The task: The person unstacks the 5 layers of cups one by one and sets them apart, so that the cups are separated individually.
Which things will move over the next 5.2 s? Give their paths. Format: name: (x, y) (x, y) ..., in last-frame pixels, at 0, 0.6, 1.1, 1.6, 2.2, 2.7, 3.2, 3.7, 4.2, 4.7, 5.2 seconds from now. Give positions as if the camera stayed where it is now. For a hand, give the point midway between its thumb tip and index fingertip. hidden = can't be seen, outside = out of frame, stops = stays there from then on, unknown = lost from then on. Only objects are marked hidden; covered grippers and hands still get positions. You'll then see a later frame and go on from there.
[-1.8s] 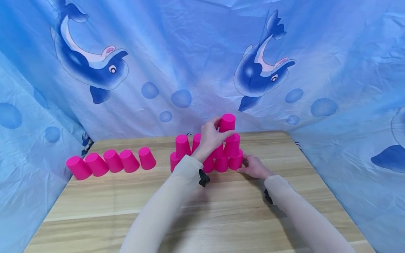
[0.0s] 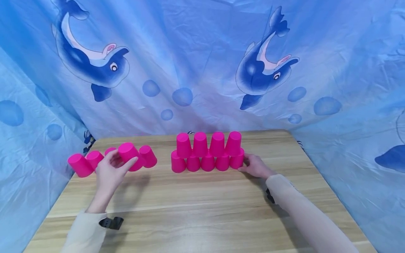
pink plastic cup: (130, 156) (90, 178) (76, 180) (73, 180) (69, 180) stops
pink plastic cup: (184, 145) (184, 145) (184, 145) (184, 145) (184, 145) (184, 145) (184, 145) (184, 145) (178, 145) (156, 148) (133, 158)
left hand: (123, 154) (79, 175) (65, 178) unknown

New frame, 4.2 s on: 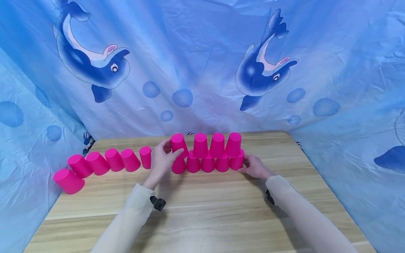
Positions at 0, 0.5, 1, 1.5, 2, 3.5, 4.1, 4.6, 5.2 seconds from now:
pink plastic cup: (179, 145) (157, 149) (133, 159) (111, 174) (100, 179) (92, 176) (89, 175) stops
left hand: (174, 144) (151, 147) (126, 158) (101, 172) (88, 179) (79, 177) (87, 155) (167, 145) (196, 142)

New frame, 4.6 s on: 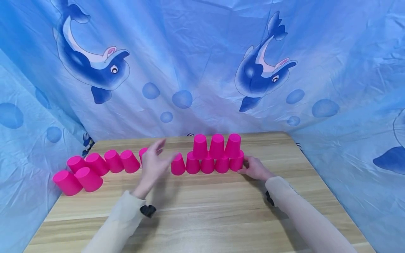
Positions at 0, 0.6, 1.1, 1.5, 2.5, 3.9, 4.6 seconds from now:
pink plastic cup: (200, 146) (200, 146) (197, 146) (186, 146) (144, 169) (107, 178) (106, 174)
left hand: (166, 147) (196, 143) (193, 142) (182, 142) (136, 165) (96, 176) (99, 164)

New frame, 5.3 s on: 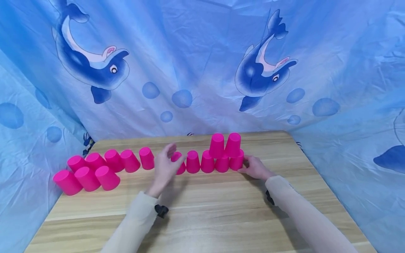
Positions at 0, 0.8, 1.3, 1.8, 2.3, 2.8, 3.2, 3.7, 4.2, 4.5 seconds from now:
pink plastic cup: (216, 145) (217, 144) (213, 143) (182, 146) (151, 156) (131, 170) (126, 174) stops
left hand: (177, 150) (213, 145) (211, 143) (179, 148) (146, 158) (125, 169) (118, 174) (117, 177) (115, 168) (119, 161)

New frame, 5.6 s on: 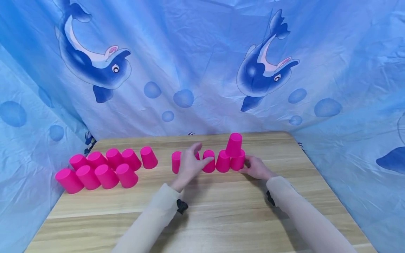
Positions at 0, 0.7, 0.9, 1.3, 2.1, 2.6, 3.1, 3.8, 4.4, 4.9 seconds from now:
pink plastic cup: (234, 145) (234, 144) (235, 144) (226, 140) (173, 141) (152, 157) (147, 170) stops
left hand: (204, 151) (233, 143) (233, 142) (223, 138) (168, 139) (146, 156) (140, 168) (139, 161) (163, 155) (174, 158)

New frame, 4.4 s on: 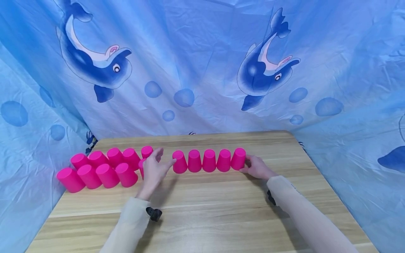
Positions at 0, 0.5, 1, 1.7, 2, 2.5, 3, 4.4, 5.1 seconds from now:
pink plastic cup: (180, 162) (180, 162) (180, 161) (173, 157) (171, 155) (169, 154) (160, 162) (91, 196) (73, 200)
left hand: (164, 154) (175, 158) (175, 159) (168, 154) (166, 152) (163, 150) (154, 157) (78, 192) (59, 198)

